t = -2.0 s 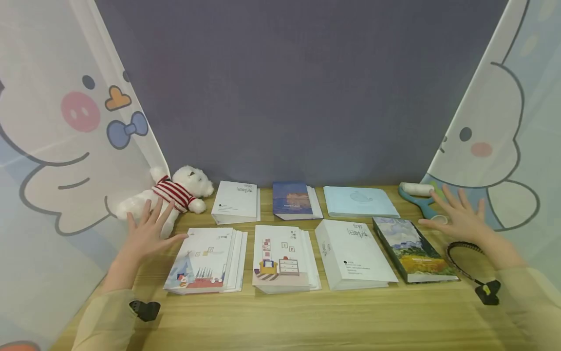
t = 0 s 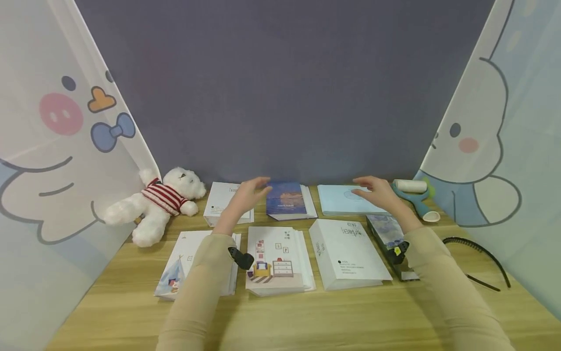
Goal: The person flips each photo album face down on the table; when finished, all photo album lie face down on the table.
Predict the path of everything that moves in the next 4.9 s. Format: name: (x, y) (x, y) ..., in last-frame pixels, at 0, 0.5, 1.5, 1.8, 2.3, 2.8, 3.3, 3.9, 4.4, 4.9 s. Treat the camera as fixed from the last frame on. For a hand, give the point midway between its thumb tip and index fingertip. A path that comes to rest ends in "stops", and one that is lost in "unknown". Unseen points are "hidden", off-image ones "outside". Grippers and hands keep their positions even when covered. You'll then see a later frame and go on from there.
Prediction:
light blue photo album: (349, 200) (349, 200) (349, 200) (354, 196) (353, 197) (351, 196) (351, 194) (347, 189) (343, 183) (347, 175)
left hand: (269, 184) (301, 186) (326, 201) (326, 199) (322, 199) (319, 193) (315, 191) (330, 190) (339, 195) (338, 190)
right hand: (356, 187) (345, 190) (337, 208) (336, 211) (335, 209) (333, 207) (331, 201) (343, 174) (346, 163) (366, 154)

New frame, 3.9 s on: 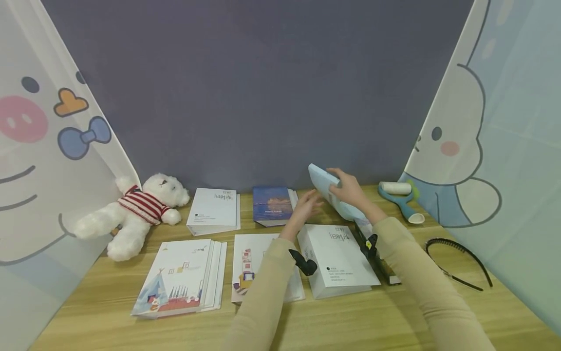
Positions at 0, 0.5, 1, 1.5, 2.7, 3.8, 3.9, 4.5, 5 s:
light blue photo album: (336, 194) (331, 187) (335, 179) (341, 190) (342, 202) stops
left hand: (317, 194) (327, 199) (326, 194) (322, 207) (323, 211) (325, 215) (326, 215) (316, 203) (293, 196)
right hand: (331, 178) (333, 167) (353, 157) (369, 169) (379, 198) (378, 210) (377, 210) (363, 196) (327, 190)

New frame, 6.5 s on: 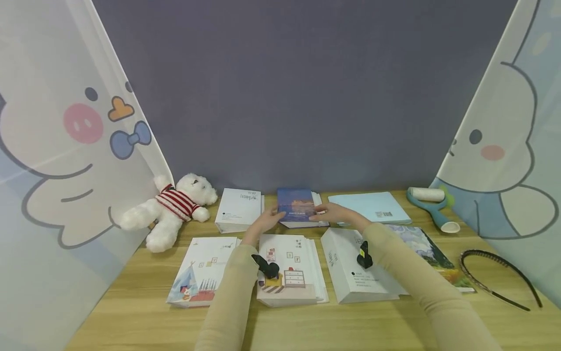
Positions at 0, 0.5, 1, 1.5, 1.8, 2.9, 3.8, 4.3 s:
dark blue photo album with orange clouds: (298, 208) (299, 207) (300, 204) (299, 201) (298, 201) (294, 198) stops
left hand: (280, 210) (279, 212) (280, 209) (279, 203) (279, 198) (278, 197) (279, 192) (282, 201)

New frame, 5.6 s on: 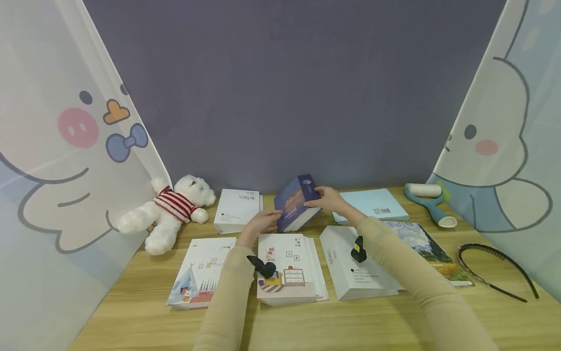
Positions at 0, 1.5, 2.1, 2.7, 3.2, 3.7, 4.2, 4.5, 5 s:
left hand: (280, 216) (280, 218) (278, 216) (268, 204) (250, 196) (223, 204) (210, 212) (210, 217) (213, 219)
right hand: (311, 196) (311, 217) (309, 215) (301, 204) (277, 202) (259, 211) (252, 217) (251, 222) (251, 227)

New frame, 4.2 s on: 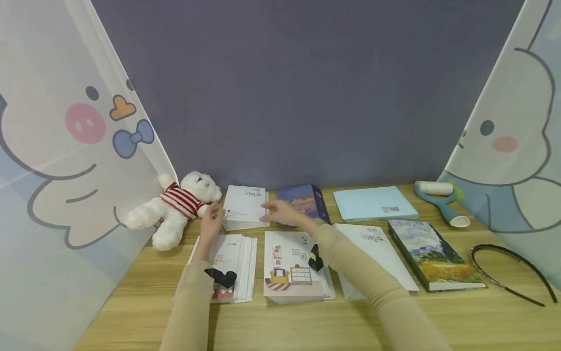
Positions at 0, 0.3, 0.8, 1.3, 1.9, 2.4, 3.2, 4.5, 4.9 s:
small white photo album: (245, 207) (245, 207) (246, 207) (247, 202) (244, 200) (241, 198) (241, 196) (256, 201) (254, 203)
left hand: (216, 209) (216, 214) (219, 217) (220, 208) (215, 205) (213, 204) (219, 203) (237, 215) (235, 217)
right hand: (258, 214) (257, 220) (257, 224) (256, 224) (251, 223) (241, 211) (238, 201) (259, 199) (259, 203)

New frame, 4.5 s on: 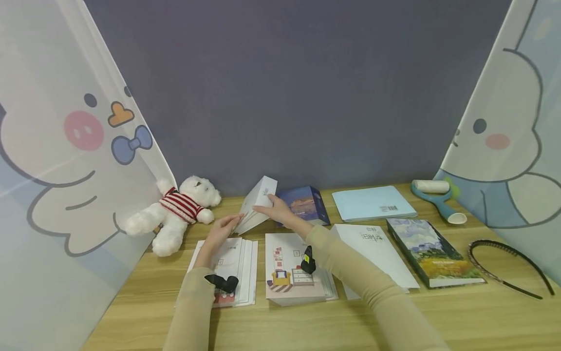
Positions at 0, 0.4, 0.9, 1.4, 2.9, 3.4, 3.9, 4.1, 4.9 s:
small white photo album: (257, 204) (254, 205) (249, 208) (247, 210) stops
left hand: (237, 218) (235, 220) (229, 223) (232, 222) (236, 220) (268, 213) (333, 221) (359, 228) (407, 268)
right hand: (259, 201) (260, 206) (256, 211) (257, 215) (267, 206) (307, 197) (360, 205) (382, 211) (426, 248)

